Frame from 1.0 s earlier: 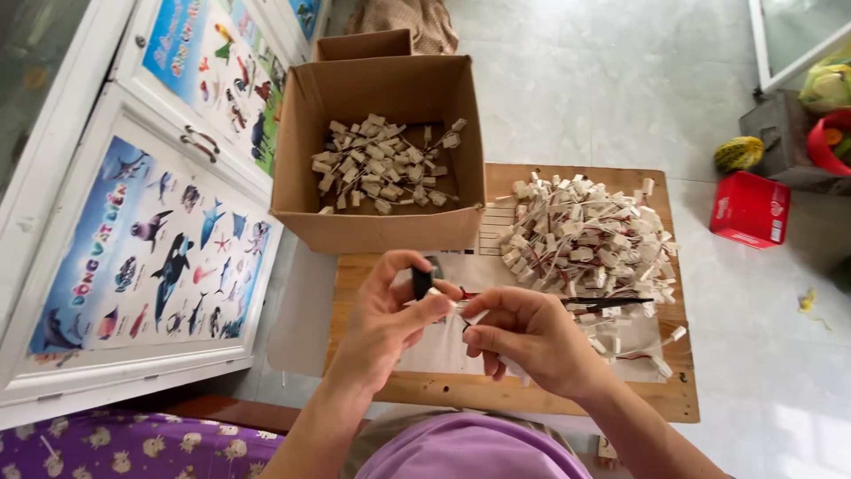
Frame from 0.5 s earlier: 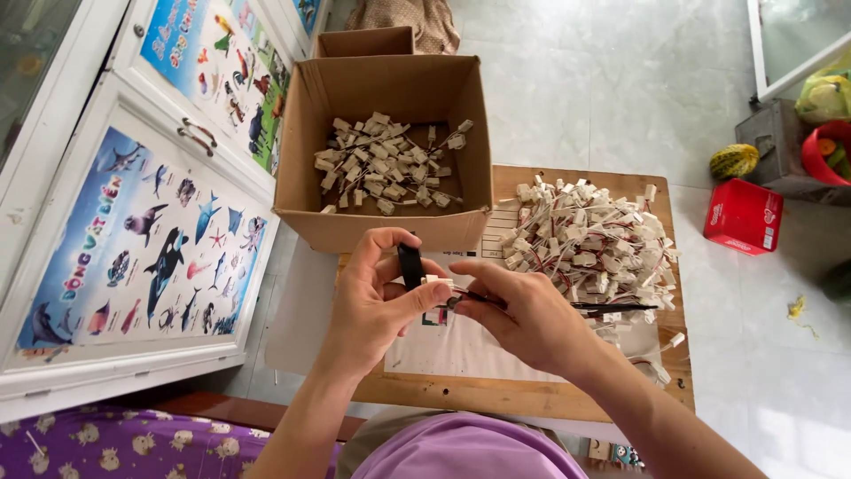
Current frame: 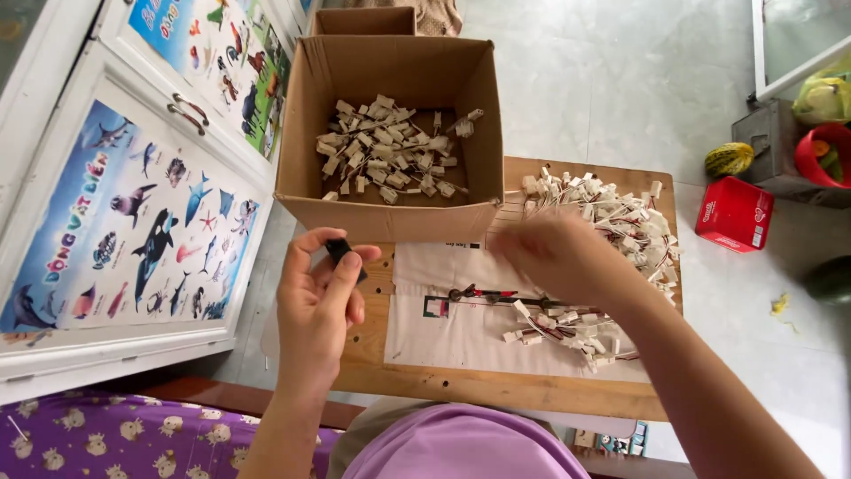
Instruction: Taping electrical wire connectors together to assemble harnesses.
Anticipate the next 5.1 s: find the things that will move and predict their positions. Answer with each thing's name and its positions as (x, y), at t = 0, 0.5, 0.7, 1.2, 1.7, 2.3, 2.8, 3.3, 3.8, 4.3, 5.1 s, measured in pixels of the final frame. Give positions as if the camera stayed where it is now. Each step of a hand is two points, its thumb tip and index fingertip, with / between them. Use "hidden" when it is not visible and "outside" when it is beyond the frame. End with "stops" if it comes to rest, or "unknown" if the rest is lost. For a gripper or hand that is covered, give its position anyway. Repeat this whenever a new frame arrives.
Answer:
black electrical tape roll: (343, 257) (430, 282) (430, 294) (440, 316) (504, 322) (502, 315) (518, 323) (522, 283) (536, 332) (491, 377) (505, 329)
wire harness with white connectors: hidden (561, 317) (507, 290) (485, 301) (513, 298) (511, 295) (527, 296) (524, 312) (506, 325) (491, 339) (498, 327)
left hand: (352, 254)/(344, 239) (440, 299)/(440, 278) (437, 312)/(438, 288) (448, 334)/(446, 293) (505, 315)/(448, 255) (503, 295)/(448, 248) (509, 328)/(503, 311) (475, 312)/(500, 293) (531, 373)/(530, 277) (466, 294)/(480, 299) (455, 275)/(507, 299)
right hand: (493, 252)/(489, 250) (569, 325)/(568, 314) (525, 300)/(509, 277) (504, 307)/(496, 300) (520, 303)/(518, 300) (522, 303)/(518, 294) (531, 301)/(532, 297) (541, 320)/(530, 321) (529, 329)/(517, 317) (519, 339)/(515, 340) (522, 339)/(522, 333)

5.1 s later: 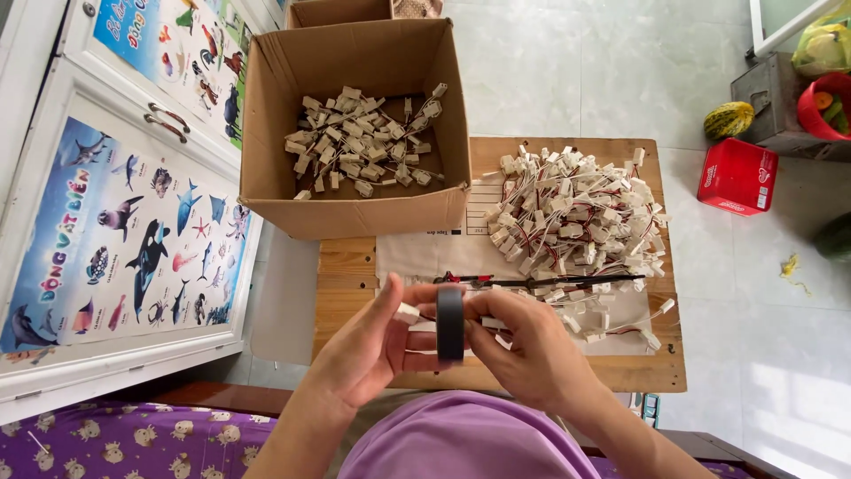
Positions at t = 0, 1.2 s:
black electrical tape roll: (449, 323) (446, 380)
wire harness with white connectors: (441, 322) (439, 346)
left hand: (387, 276)/(450, 292) (454, 349)/(459, 359)
right hand: (468, 331)/(470, 324) (456, 322)/(449, 308)

